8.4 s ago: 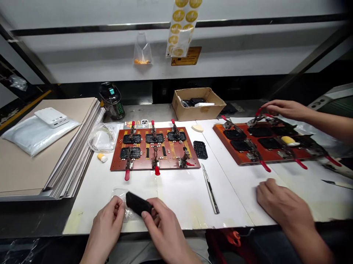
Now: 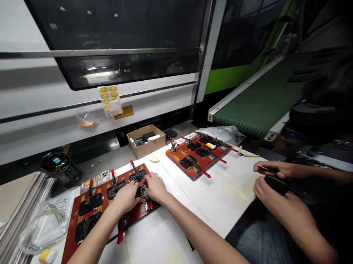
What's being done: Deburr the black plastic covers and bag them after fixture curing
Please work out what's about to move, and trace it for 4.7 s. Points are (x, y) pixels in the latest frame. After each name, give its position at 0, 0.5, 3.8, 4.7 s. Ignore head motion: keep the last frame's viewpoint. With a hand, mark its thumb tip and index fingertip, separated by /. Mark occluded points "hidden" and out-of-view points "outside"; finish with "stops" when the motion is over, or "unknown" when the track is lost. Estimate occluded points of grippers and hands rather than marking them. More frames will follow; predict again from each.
left hand: (139, 197)/(139, 188) (139, 198)/(138, 190) (82, 231)/(84, 218) (84, 232)/(86, 222)
right hand: (146, 188)/(145, 181) (151, 209)/(156, 216) outside outside

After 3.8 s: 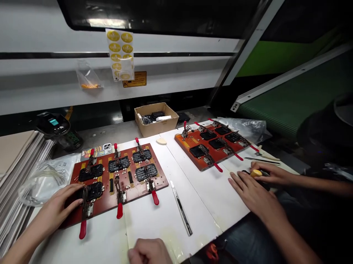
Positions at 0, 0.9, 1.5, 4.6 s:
black plastic cover: (90, 193) (90, 193) (90, 193) (133, 250)
utility knife: (181, 208) (181, 208) (181, 208) (134, 263)
left hand: (82, 198)/(84, 185) (84, 199)/(86, 190) (82, 200)/(86, 194) (140, 246)/(145, 218)
right hand: (130, 245)/(138, 263) outside/(87, 248) outside outside

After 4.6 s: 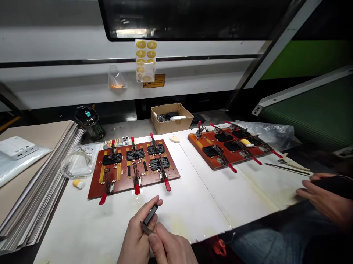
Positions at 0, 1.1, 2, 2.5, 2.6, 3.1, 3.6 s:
black plastic cover: (149, 216) (143, 222) (141, 217) (139, 228) (140, 226) (140, 224) (137, 225)
utility knife: (148, 231) (156, 218) (168, 214) (152, 218) (140, 236) (138, 235) (150, 215)
left hand: (155, 214)/(159, 196) (149, 217)/(154, 203) (137, 214)/(135, 205) (148, 222)/(152, 213) (147, 223)/(153, 211) (147, 218)/(154, 211) (143, 218)/(148, 209)
right hand: (150, 232)/(151, 242) (158, 221)/(161, 237) (152, 212)/(157, 200) (154, 221)/(150, 234) (143, 233)/(141, 244) (140, 235)/(140, 242) (151, 215)/(154, 232)

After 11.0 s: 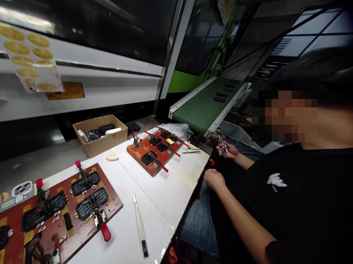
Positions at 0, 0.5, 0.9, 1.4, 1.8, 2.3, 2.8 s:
right hand: (192, 167)/(192, 174) (206, 158)/(199, 165) (126, 248)/(124, 237) outside outside outside outside

